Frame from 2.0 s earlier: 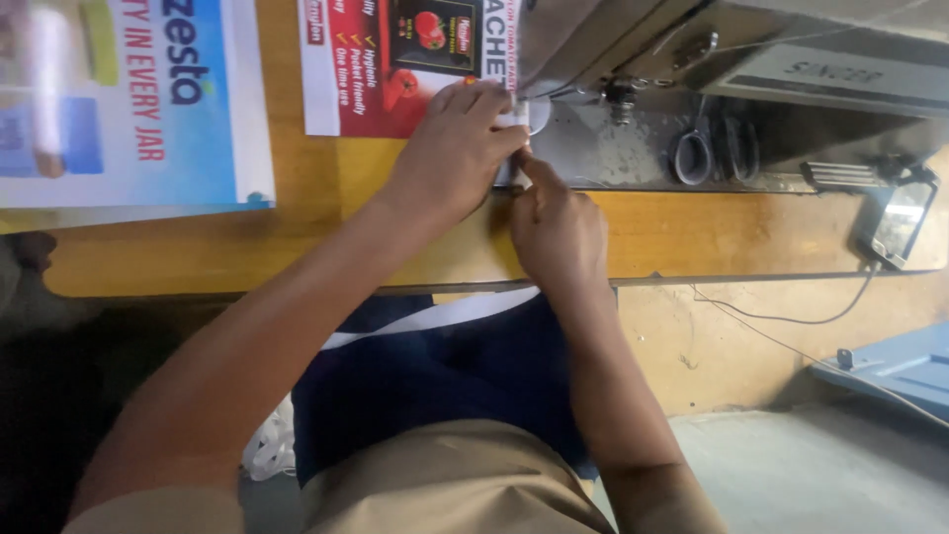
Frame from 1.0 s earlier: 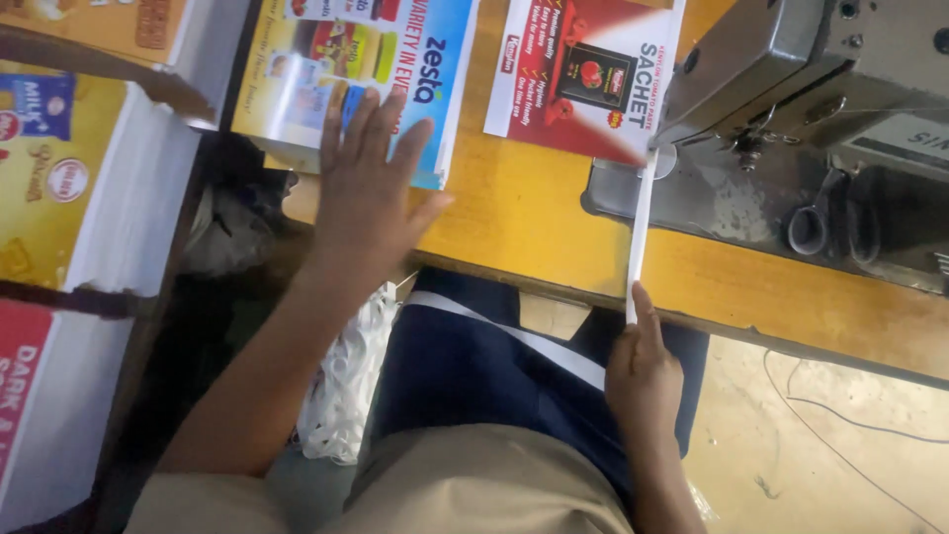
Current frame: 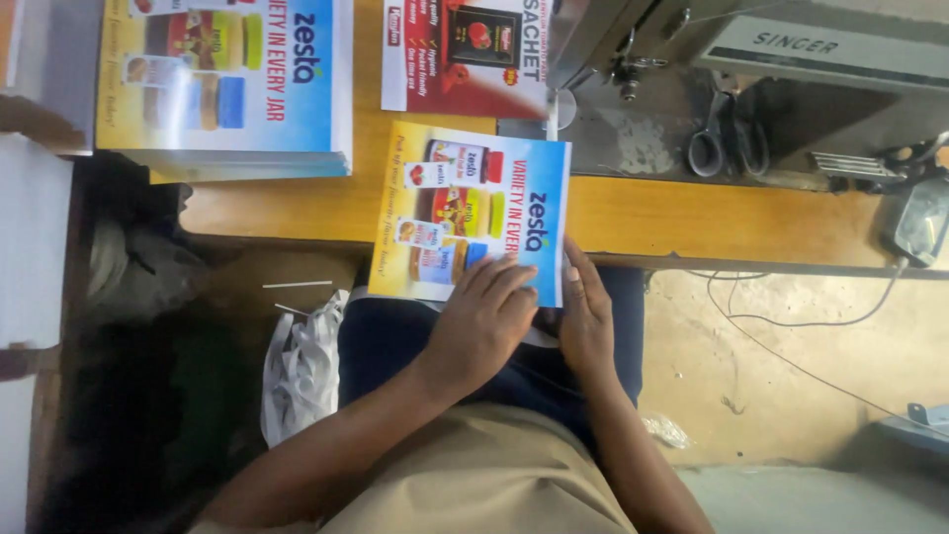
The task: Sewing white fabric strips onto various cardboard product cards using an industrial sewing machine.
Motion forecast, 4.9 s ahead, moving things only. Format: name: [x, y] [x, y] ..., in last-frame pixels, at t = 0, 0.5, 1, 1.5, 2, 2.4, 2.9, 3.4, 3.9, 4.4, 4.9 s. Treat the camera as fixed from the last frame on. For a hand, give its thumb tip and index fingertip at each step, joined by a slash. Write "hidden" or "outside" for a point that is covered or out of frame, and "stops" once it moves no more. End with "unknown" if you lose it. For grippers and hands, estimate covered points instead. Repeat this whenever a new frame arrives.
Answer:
blue and yellow Zesta card: [470, 215] [464, 221] [460, 211] [463, 215] [463, 215] [460, 216] [455, 208] [454, 176] [458, 156] [458, 156] [459, 147]
long white fabric strip: [555, 126] [558, 211] [559, 215] [557, 211] [557, 211] [555, 220] [555, 211] [553, 195] [555, 214] [550, 224] [549, 215]
left hand: [541, 301]/[534, 295] [541, 308]/[527, 293] [538, 207]/[536, 175] [541, 213]/[543, 186] [537, 195]/[564, 156] [551, 193]/[553, 163] [556, 205]/[551, 165] [554, 177]/[547, 140] [558, 170]/[547, 150] [558, 197]/[552, 161] [558, 231]/[549, 192]
right hand: [574, 272]/[565, 241] [575, 272]/[564, 236] [570, 275]/[564, 239] [562, 275]/[562, 236] [561, 282]/[559, 242] [560, 287]/[557, 246] [557, 273]/[556, 236] [560, 246]/[555, 212] [557, 266]/[561, 229] [554, 292]/[552, 246] [554, 286]/[548, 243]

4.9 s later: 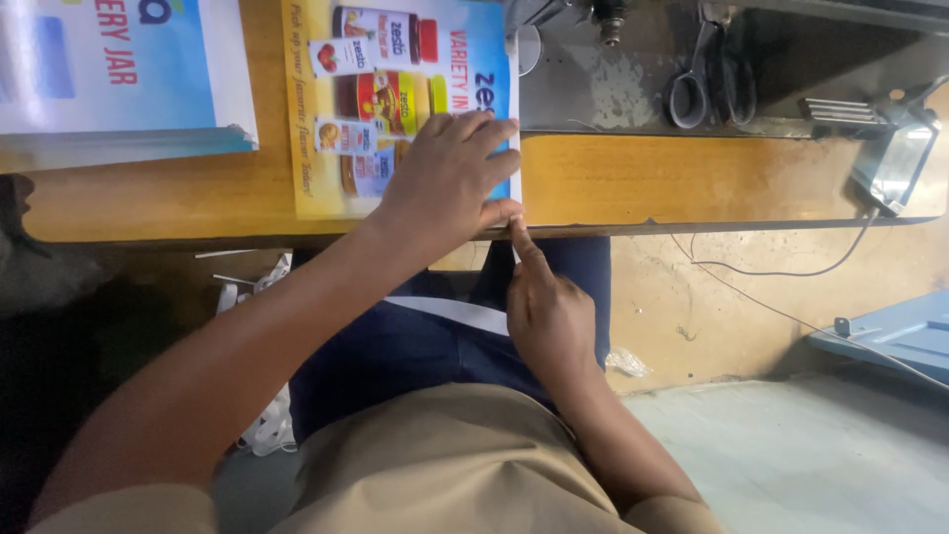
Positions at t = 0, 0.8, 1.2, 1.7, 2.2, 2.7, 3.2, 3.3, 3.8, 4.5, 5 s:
blue and yellow Zesta card: [400, 104] [396, 12] outside outside outside stops
purple and orange Choco card: hidden hidden hidden hidden hidden hidden outside outside outside [282, 163] [412, 223]
long white fabric strip: [516, 190] [513, 125] [515, 92] [524, 110] [523, 171] [516, 162] [511, 166] [509, 163] [513, 179] [523, 177] [531, 205]
left hand: [527, 208]/[515, 160] [482, 130]/[508, 123] [493, 90]/[510, 81] [499, 100]/[518, 90] [536, 138]/[524, 112] [509, 222]/[504, 196] outside outside outside [408, 241]/[368, 259] [537, 308]/[512, 290]
right hand: [524, 273]/[516, 223] [523, 173]/[513, 134] [522, 140]/[514, 99] [532, 168]/[525, 126] [535, 263]/[533, 207] [517, 269]/[516, 218] [509, 267]/[517, 218] [507, 266]/[516, 219] [511, 268]/[516, 219] [521, 271]/[522, 223] [551, 260]/[538, 215]

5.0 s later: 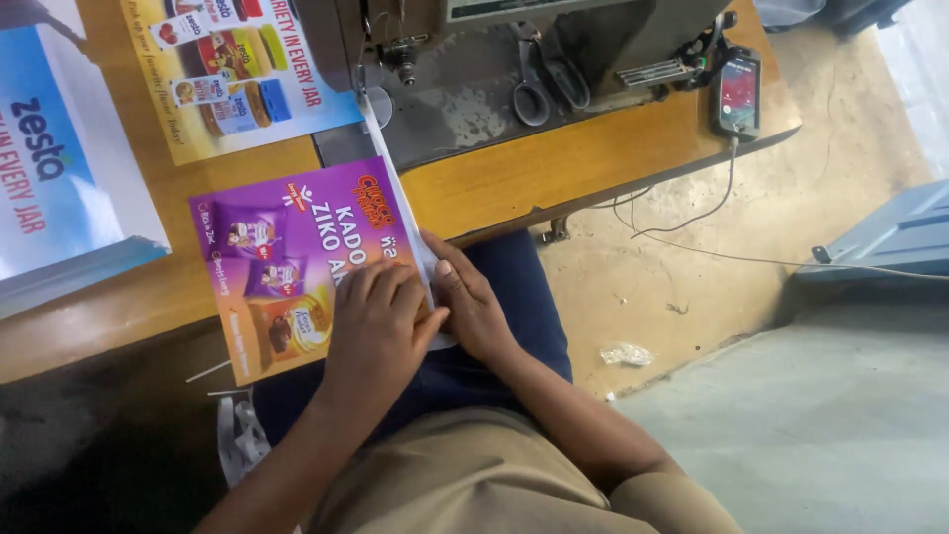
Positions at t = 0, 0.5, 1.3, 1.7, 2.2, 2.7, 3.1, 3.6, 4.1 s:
purple and orange Choco card: [308, 267] [315, 267] [311, 245] [307, 242] stops
left hand: [447, 308]/[417, 299] [422, 289]/[407, 259] [404, 237]/[384, 207] [398, 227]/[383, 200] [390, 222]/[398, 181] [421, 219]/[390, 193] stops
right hand: [441, 262]/[421, 230] [435, 263]/[422, 230] [427, 270]/[417, 234] [428, 273]/[417, 235] [420, 279]/[408, 239] stops

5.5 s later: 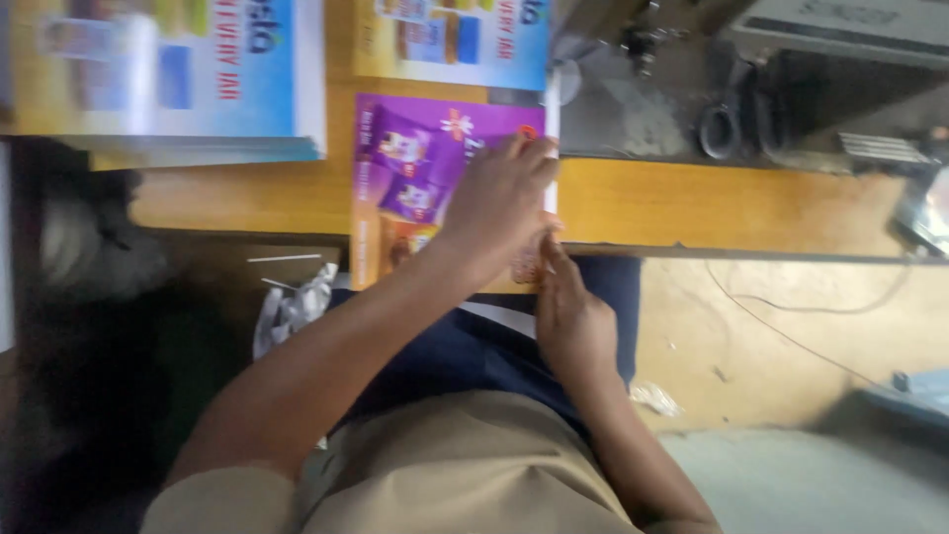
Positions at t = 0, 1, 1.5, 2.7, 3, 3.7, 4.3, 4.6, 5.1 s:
purple and orange Choco card: [451, 193] [453, 154] [454, 150] [453, 40] [454, 26] [452, 4] stops
long white fabric strip: [552, 196] [551, 215] [551, 214] [548, 148] [550, 119] [559, 173] [569, 167] [565, 194] [550, 203]
left hand: [561, 229]/[553, 174] [558, 186]/[552, 134] [558, 235]/[548, 190] [521, 146]/[544, 144] [529, 118]/[546, 110] [561, 137]/[577, 120] [569, 229]/[572, 205] [449, 277]/[449, 247] outside
right hand: [543, 280]/[544, 241] [554, 282]/[558, 236] [556, 295]/[549, 247] [557, 188]/[550, 152] [557, 154]/[550, 123] [554, 241]/[553, 190] [562, 297]/[575, 253] [563, 300]/[567, 264] [556, 288]/[557, 248]

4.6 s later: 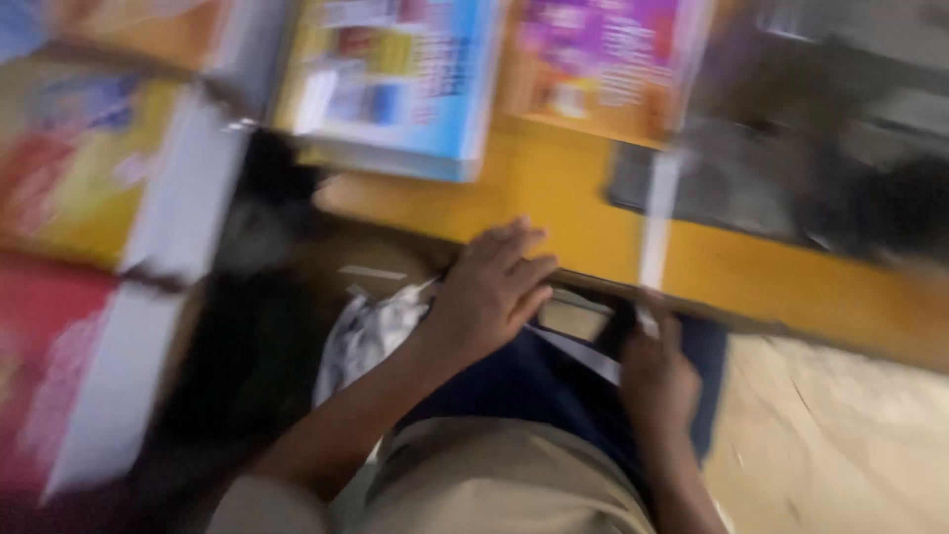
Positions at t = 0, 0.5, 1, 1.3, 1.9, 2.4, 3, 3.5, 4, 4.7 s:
yellow biscuits card: [74, 163] [32, 177] [65, 176] [58, 172] [492, 227] [566, 232] [564, 224] [567, 215] [566, 215] [571, 206]
left hand: [546, 287]/[552, 261] [147, 263]/[78, 235] [133, 255]/[115, 241] [95, 241]/[101, 242] [607, 306]/[600, 297] [661, 339]/[633, 307] [631, 265]/[626, 256] [635, 251]/[645, 229] [646, 234]/[661, 210] [660, 237]/[658, 207]
right hand: [638, 343]/[647, 309] [637, 325]/[642, 289] [632, 329]/[640, 292] [634, 333]/[640, 295] [644, 322]/[647, 289] [660, 318]/[650, 284] [645, 317]/[652, 284] [645, 319]/[652, 282] [643, 322]/[641, 282] [645, 311]/[646, 269]

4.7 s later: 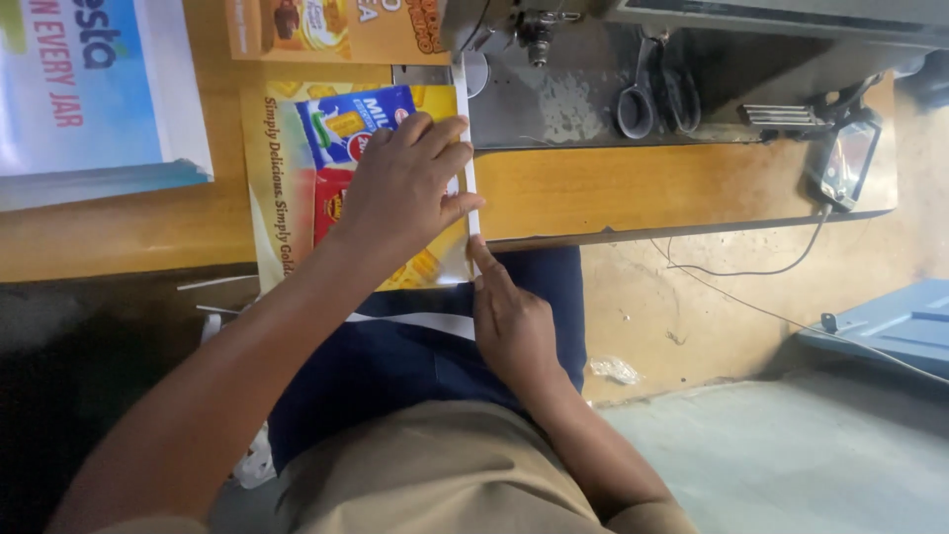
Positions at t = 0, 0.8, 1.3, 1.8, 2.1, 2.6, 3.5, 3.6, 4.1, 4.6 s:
yellow biscuits card: [359, 185] [350, 118] [351, 106] [344, 54] [338, 20] outside stops
long white fabric strip: [472, 208] [471, 188] [470, 193] [470, 168] [463, 133] [467, 115] [472, 189] [480, 184] [465, 197] [472, 198]
left hand: [479, 186]/[469, 150] [478, 165]/[461, 131] [478, 206]/[468, 171] [458, 173]/[460, 157] [433, 146]/[457, 139] [447, 116]/[457, 102] [277, 333]/[280, 298] [34, 408]/outside outside outside
right hand: [484, 279]/[472, 232] [483, 257]/[475, 212] [489, 273]/[474, 226] [489, 226]/[474, 182] [479, 184]/[466, 149] [476, 158]/[469, 127] [489, 282]/[478, 240] [493, 279]/[492, 241] [483, 280]/[478, 236] [485, 285]/[485, 240]

